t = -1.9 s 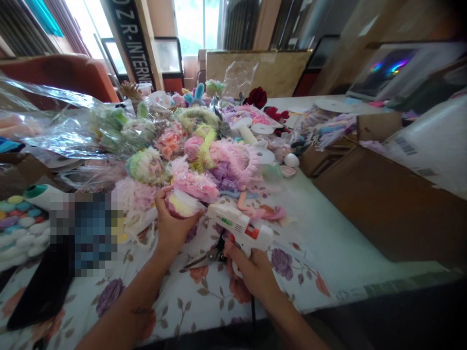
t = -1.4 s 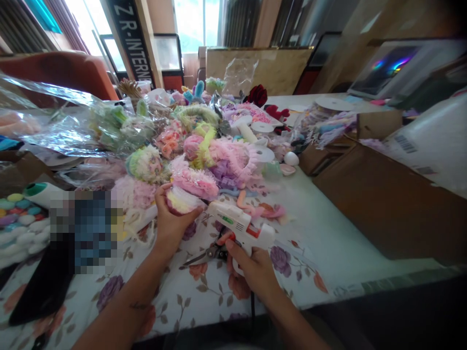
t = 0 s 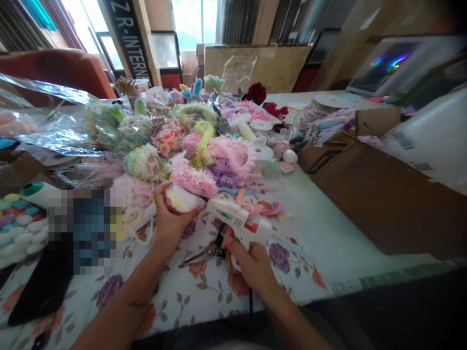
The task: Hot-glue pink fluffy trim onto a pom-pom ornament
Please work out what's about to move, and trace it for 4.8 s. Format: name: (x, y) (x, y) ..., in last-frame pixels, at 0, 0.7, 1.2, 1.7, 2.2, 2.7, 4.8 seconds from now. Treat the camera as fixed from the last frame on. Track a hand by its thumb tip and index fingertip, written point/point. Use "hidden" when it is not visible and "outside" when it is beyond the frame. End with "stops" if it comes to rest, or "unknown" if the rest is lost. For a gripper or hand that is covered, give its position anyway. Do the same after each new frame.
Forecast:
white hot glue gun: (239, 220) (239, 218) (238, 218) (238, 218) (238, 217) (241, 218) (285, 224)
left hand: (200, 206)/(171, 184) (198, 206)/(171, 183) (196, 204)/(169, 183) (197, 204)/(171, 184) (198, 204)/(171, 184) (194, 202)/(172, 184) (187, 195)/(170, 181)
right hand: (222, 232)/(226, 249) (222, 233)/(226, 247) (222, 233)/(226, 248) (223, 233)/(225, 247) (222, 232)/(225, 245) (223, 232)/(222, 237) (269, 237)/(264, 238)

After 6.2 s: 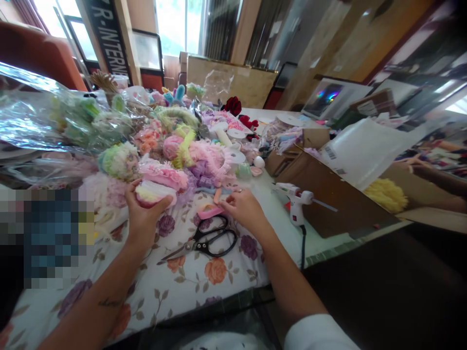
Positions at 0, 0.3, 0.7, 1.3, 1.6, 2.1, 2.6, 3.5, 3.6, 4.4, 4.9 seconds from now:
pink fluffy pom-pom ornament: (157, 185) (156, 184) (154, 183) (158, 187) (159, 187) (170, 191) (177, 198) stops
peach trim strip: (217, 198) (235, 185) (209, 175) (201, 206) (201, 202) (201, 194) (187, 188) stops
pink trim strip: (210, 213) (229, 202) (233, 202) (240, 201) stops
left hand: (170, 195)/(143, 181) (168, 195)/(139, 181) (168, 198)/(137, 179) (168, 201)/(141, 179) (169, 201)/(144, 180) (175, 205)/(159, 182) (182, 213)/(175, 188) (179, 213)/(180, 190) stops
right hand: (221, 201)/(227, 208) (239, 179)/(236, 190) (219, 182)/(216, 185) (205, 205)/(205, 208) (200, 204)/(200, 208) (201, 184)/(209, 191) (185, 192)/(191, 198) (187, 191)/(191, 197) (187, 191)/(191, 198) stops

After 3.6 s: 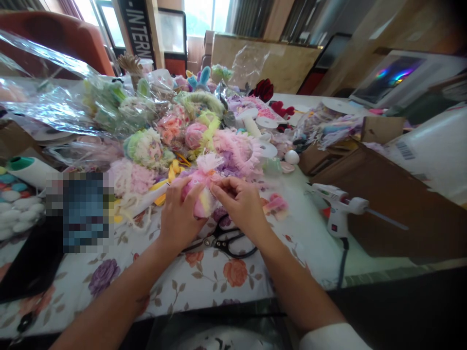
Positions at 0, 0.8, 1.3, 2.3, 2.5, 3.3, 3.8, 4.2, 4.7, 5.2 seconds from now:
left hand: (200, 207)/(204, 184) (199, 207)/(202, 186) (200, 206)/(201, 185) (204, 208)/(198, 182) (204, 208)/(196, 182) (206, 206)/(196, 179) (204, 207)/(194, 179) (206, 207)/(192, 179) (204, 207)/(191, 179) (210, 210)/(194, 179)

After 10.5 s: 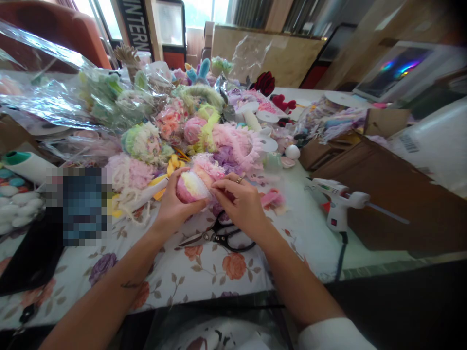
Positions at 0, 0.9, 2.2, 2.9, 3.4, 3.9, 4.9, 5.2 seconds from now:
left hand: (206, 200)/(189, 171) (206, 200)/(188, 170) (204, 196)/(188, 170) (202, 192)/(189, 172) (201, 190)/(191, 173) (196, 184)/(188, 177) stops

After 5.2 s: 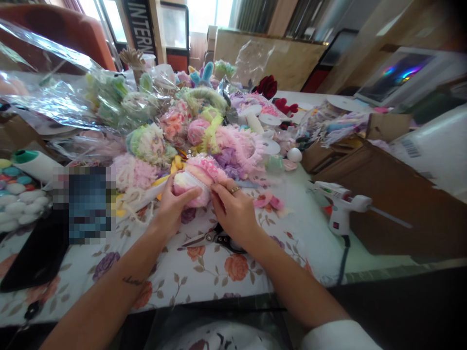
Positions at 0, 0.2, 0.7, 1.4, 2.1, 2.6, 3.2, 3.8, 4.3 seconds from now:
pink fluffy pom-pom ornament: (196, 182) (191, 176) (190, 176) (187, 175) (201, 191) (203, 192) (201, 189) (198, 183) (204, 187)
peach trim strip: (201, 175) (193, 171) (190, 172) (189, 173) (207, 184) (208, 183) (206, 181) (202, 176) (206, 178)
left hand: (202, 187)/(188, 173) (197, 184)/(176, 168) (201, 187)/(178, 166) (200, 187)/(172, 168) (205, 192)/(207, 178) (210, 199)/(205, 180) (209, 198)/(199, 176) (209, 197)/(191, 171) (214, 205)/(198, 174)
right hand: (215, 192)/(205, 188) (213, 198)/(203, 182) (209, 202)/(199, 179) (207, 199)/(207, 181) (208, 212)/(205, 188) (204, 209)/(200, 185) (212, 205)/(203, 187) (212, 204)/(206, 186) (212, 201)/(205, 185)

